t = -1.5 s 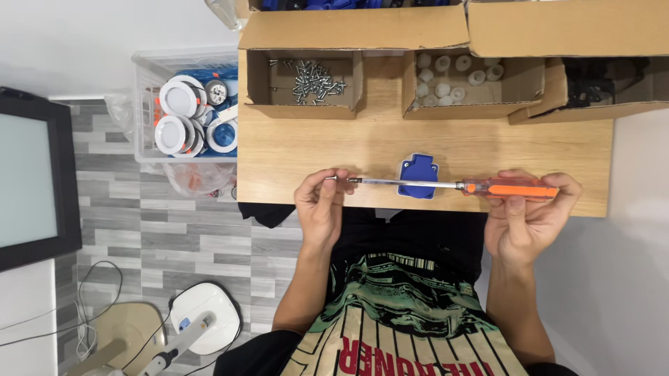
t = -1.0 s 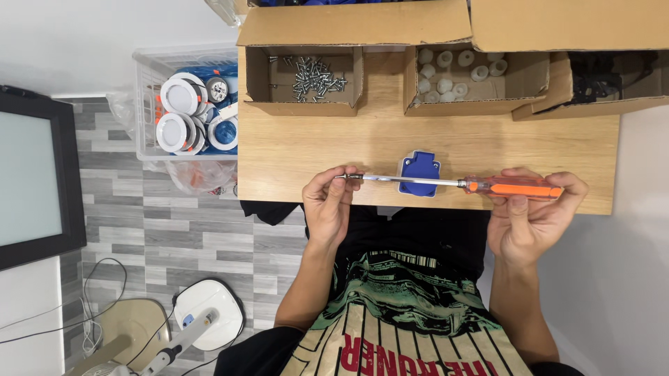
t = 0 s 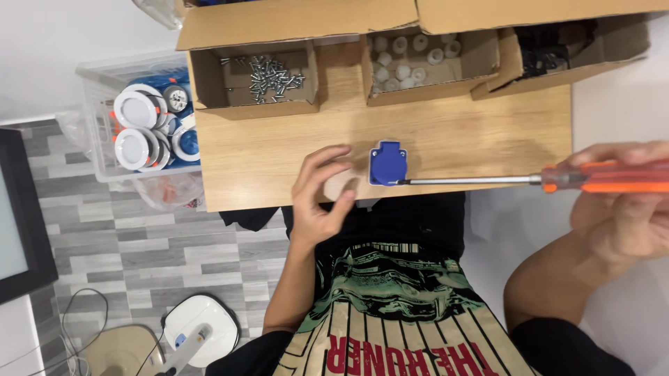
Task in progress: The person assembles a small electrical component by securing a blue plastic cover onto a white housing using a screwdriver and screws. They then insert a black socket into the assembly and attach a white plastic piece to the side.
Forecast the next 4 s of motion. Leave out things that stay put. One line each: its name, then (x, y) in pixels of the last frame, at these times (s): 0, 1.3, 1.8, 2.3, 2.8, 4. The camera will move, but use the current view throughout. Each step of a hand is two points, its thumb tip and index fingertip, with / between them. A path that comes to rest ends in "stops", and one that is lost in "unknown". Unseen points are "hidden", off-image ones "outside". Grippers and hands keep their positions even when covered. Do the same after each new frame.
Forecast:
orange-handled screwdriver: (537, 180) (463, 178) (469, 178) (464, 179) (460, 185) (457, 187)
small silver screw: (393, 183) (412, 178) stops
left hand: (354, 189)/(350, 165) (402, 184)/(385, 141) stops
right hand: (652, 193)/(625, 161) (457, 196)/(541, 142) (514, 197)/(543, 149) (446, 217)/(525, 146) (466, 215)/(516, 166) (426, 225)/(505, 163)

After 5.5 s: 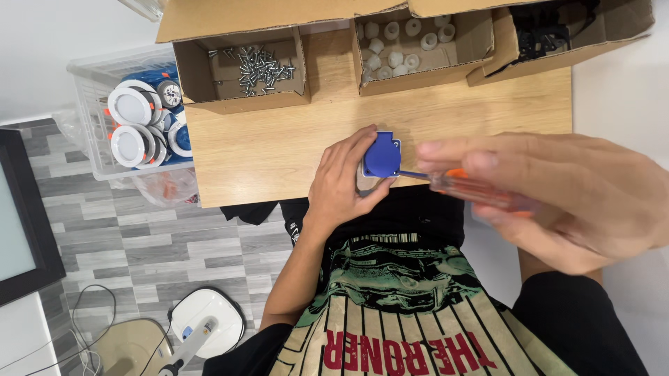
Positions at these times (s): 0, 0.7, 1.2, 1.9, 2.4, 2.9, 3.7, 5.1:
orange-handled screwdriver: (437, 181) (428, 184) (425, 184) (422, 185) (420, 176) (437, 170) (303, 54) (438, 146)
left hand: (393, 176)/(374, 136) (394, 177)/(375, 135) (393, 177)/(374, 135) (392, 176)/(373, 135) (399, 175)/(365, 139) (400, 177)/(359, 144) (396, 173)/(357, 142) (314, 162)/(293, 139)
right hand: (497, 209)/(465, 159) (433, 235)/(436, 183) (424, 203)/(448, 192) (433, 207)/(435, 184) (414, 194)/(435, 166) (448, 199)/(483, 158) (327, 71)/(343, 63) (492, 163)/(565, 156)

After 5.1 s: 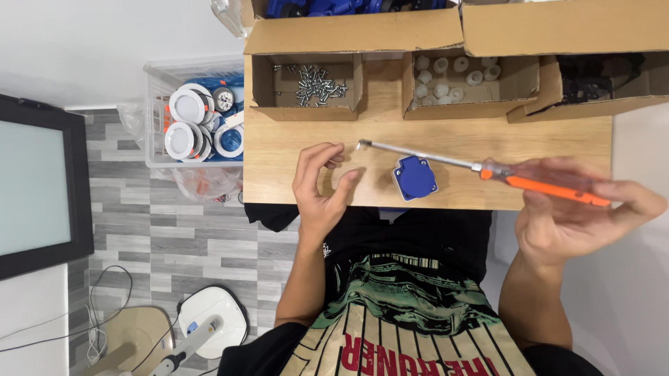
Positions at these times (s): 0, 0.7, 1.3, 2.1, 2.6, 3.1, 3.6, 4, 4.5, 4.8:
orange-handled screwdriver: (480, 168) (480, 201) (484, 198) (513, 219) (540, 216) (549, 197) (520, 188) (507, 187) (503, 193) (507, 188)
white socket housing with blue cover: (415, 178) (415, 178) (415, 178) (415, 178) (410, 180) (417, 188) (426, 190) stops
small silver screw: (434, 188) (434, 188) (434, 188) (434, 188) (426, 178) (419, 169) (426, 172) stops
small silver screw: (360, 145) (357, 186) (358, 189) (387, 219) (429, 215) (440, 190) (451, 183) stops
left hand: (358, 171)/(343, 148) (363, 186)/(361, 177) (363, 193)/(363, 186) (394, 225)/(401, 204) (405, 192)/(423, 177) (411, 209)/(419, 180) (425, 213)/(428, 183) stops
right hand: (531, 189)/(604, 190) (532, 215)/(594, 212) (534, 214)/(587, 208) (573, 227)/(633, 216) (618, 225)/(646, 206) (644, 208)/(664, 172) (576, 199)/outside (494, 202)/(606, 187) (536, 227)/(533, 177) (495, 204)/(594, 146)

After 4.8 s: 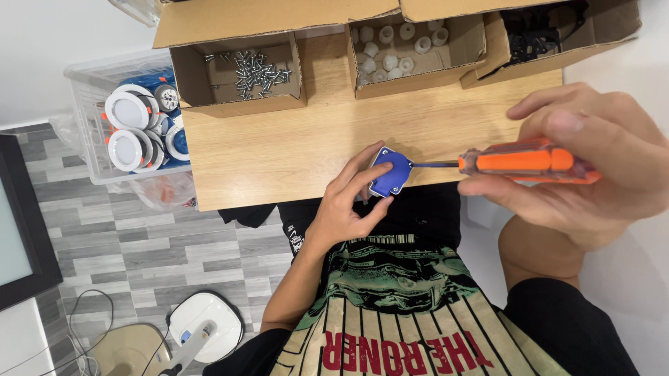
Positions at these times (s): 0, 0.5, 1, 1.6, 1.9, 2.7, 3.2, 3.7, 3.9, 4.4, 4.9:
orange-handled screwdriver: (465, 163) (464, 162) (461, 163) (462, 161) (465, 160) (455, 162) (456, 163) (454, 162) (454, 169) (453, 160) (447, 167)
right hand: (456, 180)/(549, 108) (492, 181)/(563, 122) (546, 139)/(475, 137) (449, 197)/(526, 129) (524, 174)/(557, 116) (480, 173)/(514, 126) (457, 185)/(512, 121) (463, 169)/(503, 114) (506, 184)/(517, 138) (420, 173)/(506, 121) (481, 185)/(500, 158)

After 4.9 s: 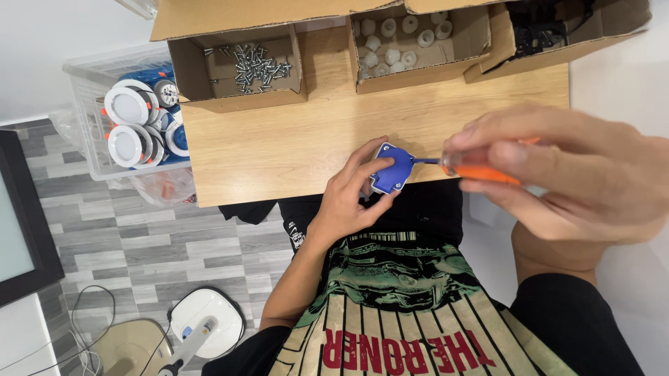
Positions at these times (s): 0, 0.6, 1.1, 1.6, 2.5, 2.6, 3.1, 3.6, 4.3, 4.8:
orange-handled screwdriver: (446, 162) (449, 163) (447, 161) (445, 163) (452, 156) (454, 162) (504, 122) (449, 124) (414, 130) (412, 134)
white socket housing with blue cover: (392, 168) (391, 167) (391, 168) (392, 168) (390, 169) (391, 169) (389, 165) (371, 155) stops
small silver screw: (413, 160) (414, 159) (414, 160) (415, 159) (416, 159) (416, 160) (410, 160) (389, 167) hidden hidden
left hand: (395, 189)/(392, 163) (396, 190)/(391, 162) (395, 191)/(390, 163) (396, 190)/(391, 162) (396, 191)/(392, 163) (395, 191)/(393, 165) (391, 190)/(389, 159) (363, 173)/(354, 153) (378, 175)/(391, 172) (392, 175)/(363, 136)
right hand: (481, 181)/(501, 152) (503, 176)/(515, 137) (446, 199)/(490, 143) (440, 184)/(494, 147) (474, 171)/(527, 121) (483, 189)/(534, 147) (569, 130)/(622, 97) (477, 132)/(528, 113) (440, 134)/(457, 123) (438, 140)/(451, 126)

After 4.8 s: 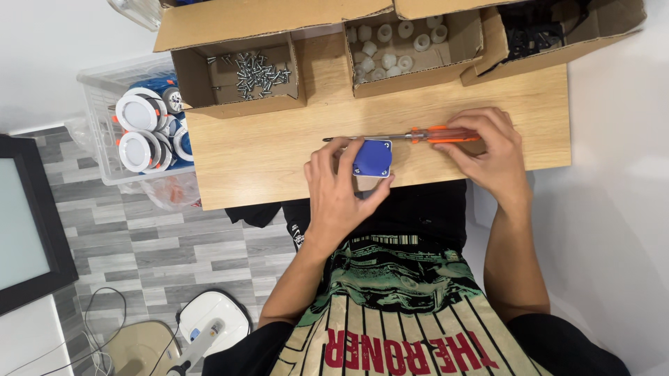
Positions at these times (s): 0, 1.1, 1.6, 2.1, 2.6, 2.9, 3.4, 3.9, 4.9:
white socket housing with blue cover: (371, 161) (368, 162) (374, 170) (381, 181) (377, 180) (382, 186) (375, 185) (369, 187) (283, 183)
left hand: (390, 177)/(360, 138) (392, 193)/(362, 134) (380, 193)/(364, 150) (372, 198)/(372, 168) (374, 206)/(370, 173) (375, 208)/(381, 204) (377, 207)/(361, 154) (379, 208)/(362, 171) (272, 198)/(258, 163)
right hand: (435, 141)/(448, 127) (434, 145)/(449, 124) (417, 169)/(433, 147) (390, 209)/(397, 149) (383, 226)/(395, 141) (389, 201)/(389, 152) (382, 208)/(380, 185) (384, 206)/(381, 156) (376, 204)/(373, 172)

